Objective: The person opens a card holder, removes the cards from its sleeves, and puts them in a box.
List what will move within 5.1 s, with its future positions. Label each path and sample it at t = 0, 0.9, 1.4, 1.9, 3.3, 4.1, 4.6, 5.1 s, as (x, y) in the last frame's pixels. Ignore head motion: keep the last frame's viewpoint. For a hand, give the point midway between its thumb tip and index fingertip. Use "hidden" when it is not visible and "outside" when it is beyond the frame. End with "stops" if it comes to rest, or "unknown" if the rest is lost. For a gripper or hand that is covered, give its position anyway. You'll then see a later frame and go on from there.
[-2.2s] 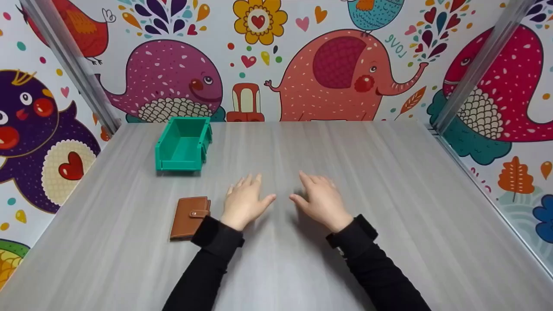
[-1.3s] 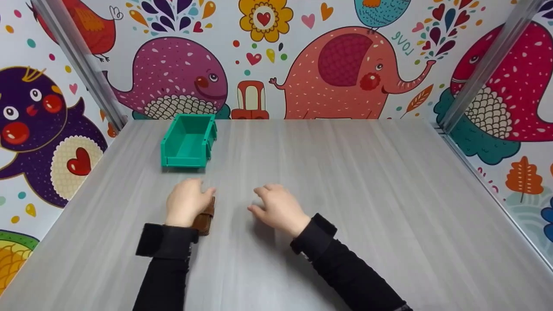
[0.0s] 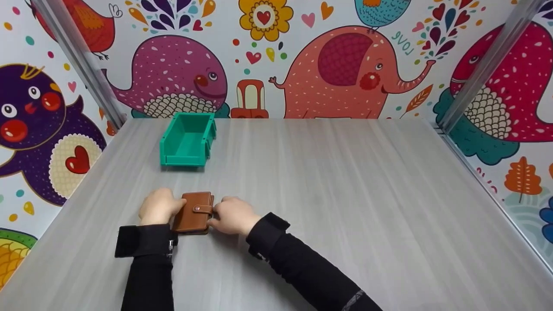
brown leather card holder: (194, 213) (195, 213) (208, 212) (232, 208) (290, 195) stops
left hand: (178, 207) (185, 209) (199, 208) (223, 200) (280, 193) stops
right hand: (213, 225) (213, 225) (226, 221) (250, 211) (303, 200) (308, 199) (307, 200) (300, 191)

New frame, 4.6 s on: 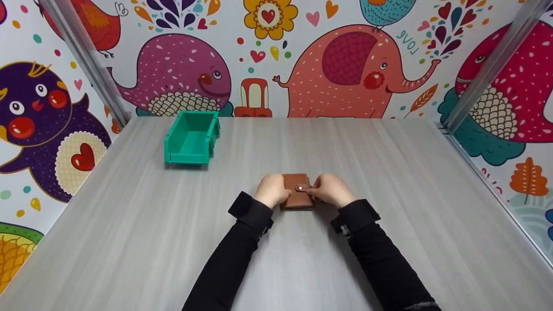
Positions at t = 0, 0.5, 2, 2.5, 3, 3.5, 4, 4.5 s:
right hand: (310, 198) (303, 190) (302, 190) (302, 190) (304, 189) (306, 187) (311, 183) (322, 187)

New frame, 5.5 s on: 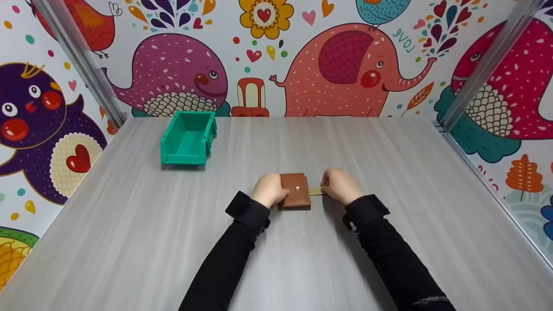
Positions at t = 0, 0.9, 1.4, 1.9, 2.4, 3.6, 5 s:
brown leather card holder: (294, 191) (294, 192) (300, 190) (294, 178) (293, 177) (294, 175) (293, 192)
left hand: (284, 193) (284, 192) (295, 193) (306, 205) (308, 201) (304, 194) (284, 192)

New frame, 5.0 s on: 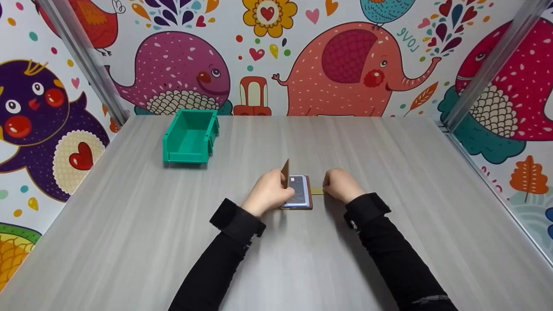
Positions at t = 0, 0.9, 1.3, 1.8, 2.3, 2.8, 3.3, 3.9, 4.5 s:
brown leather card holder: (295, 192) (288, 191) (285, 190) (283, 191) stops
left hand: (286, 191) (266, 194) (258, 193) (254, 197) (252, 200) stops
right hand: (327, 192) (326, 192) (326, 192) (326, 192) (326, 192) (326, 191) (326, 191) (325, 192) (313, 187)

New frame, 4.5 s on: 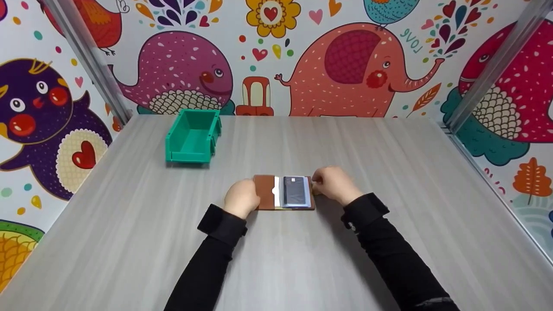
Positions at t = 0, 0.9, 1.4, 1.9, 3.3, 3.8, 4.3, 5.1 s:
left hand: (253, 202) (253, 202) (253, 202) (254, 200) (279, 191) (280, 197) stops
right hand: (315, 187) (304, 193) stops

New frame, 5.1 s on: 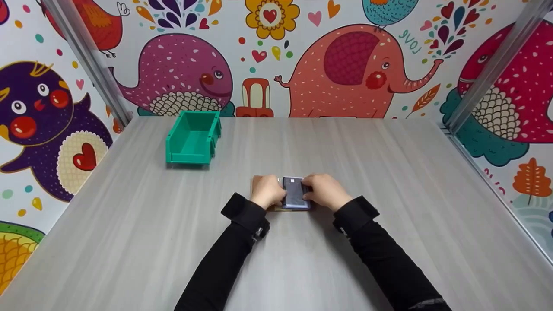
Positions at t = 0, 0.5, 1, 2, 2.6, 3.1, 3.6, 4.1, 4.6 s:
black chip card: (294, 192) (294, 191) (294, 192) (291, 192) (288, 191) (287, 191) (277, 190) (258, 181) (231, 164)
left hand: (281, 198) (282, 198) (282, 199) (282, 198) (279, 198) (278, 199) (269, 195) (248, 187) (221, 171)

